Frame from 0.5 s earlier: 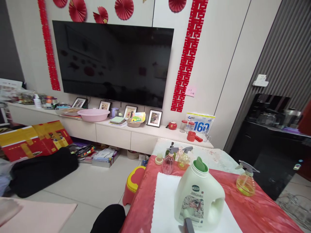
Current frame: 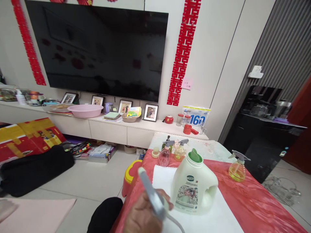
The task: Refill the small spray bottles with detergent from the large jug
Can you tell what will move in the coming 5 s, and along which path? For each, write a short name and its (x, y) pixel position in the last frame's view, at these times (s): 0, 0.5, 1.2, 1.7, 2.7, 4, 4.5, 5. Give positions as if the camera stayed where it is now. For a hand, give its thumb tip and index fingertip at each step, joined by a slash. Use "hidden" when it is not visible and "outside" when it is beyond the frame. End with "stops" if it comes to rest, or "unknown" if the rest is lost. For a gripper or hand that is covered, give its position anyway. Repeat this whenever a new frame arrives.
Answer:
yellow ribbed spray bottle: hidden (240, 214) (216, 159) (215, 155) (215, 151) (214, 147) (215, 142) (218, 153)
grey spray head with tube: hidden (152, 198) (152, 204) stops

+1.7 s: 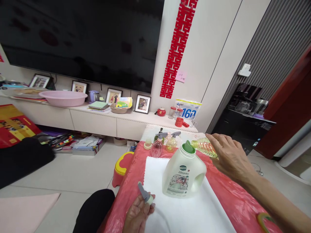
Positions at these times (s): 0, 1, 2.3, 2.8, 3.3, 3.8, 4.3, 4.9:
yellow ribbed spray bottle: (207, 147) (206, 144) (206, 140) (208, 135) (209, 145) (200, 230) outside outside
grey spray head with tube: (145, 194) (145, 194) (145, 194) (145, 194) (144, 194) (134, 185) (141, 192) (155, 203)
left hand: (149, 202)/(148, 195) (148, 201)/(148, 195) (148, 202)/(148, 195) (148, 202)/(148, 195) (148, 201)/(147, 193) (138, 187)/(136, 185) (149, 200)/(145, 191) (163, 216)/(160, 206)
right hand: (219, 152)/(208, 137) (219, 149)/(206, 135) (220, 139)/(204, 129) (215, 137)/(201, 130) (217, 149)/(209, 133) outside/(197, 205) outside/(185, 208) outside/(177, 206)

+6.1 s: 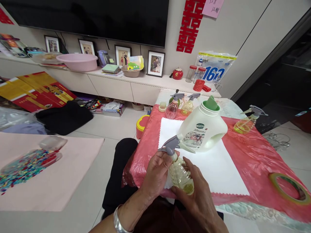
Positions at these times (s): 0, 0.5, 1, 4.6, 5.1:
yellow ribbed spray bottle: (181, 176) (181, 177) (179, 180) hidden (196, 112)
grey spray head with tube: (171, 146) (169, 152) (166, 150) hidden (195, 99)
right hand: (178, 185)/(184, 159) (175, 188)/(181, 160) (176, 194)/(176, 159) unknown

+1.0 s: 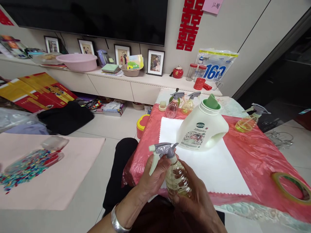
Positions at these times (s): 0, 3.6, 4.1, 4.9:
yellow ribbed spray bottle: (178, 181) hidden (196, 110) (189, 107)
grey spray head with tube: (164, 151) hidden (196, 98) (193, 95)

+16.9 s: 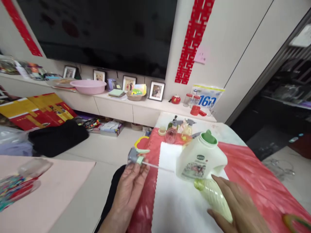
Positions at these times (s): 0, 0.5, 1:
yellow ribbed spray bottle: (215, 196) (194, 198) (184, 204)
grey spray head with tube: (136, 157) (145, 163) (162, 178)
left hand: (142, 165)/(138, 163) (152, 172)/(148, 163) (170, 191)/(168, 179)
right hand: (214, 208)/(214, 183) (196, 205)/(194, 180) (182, 213)/(184, 184)

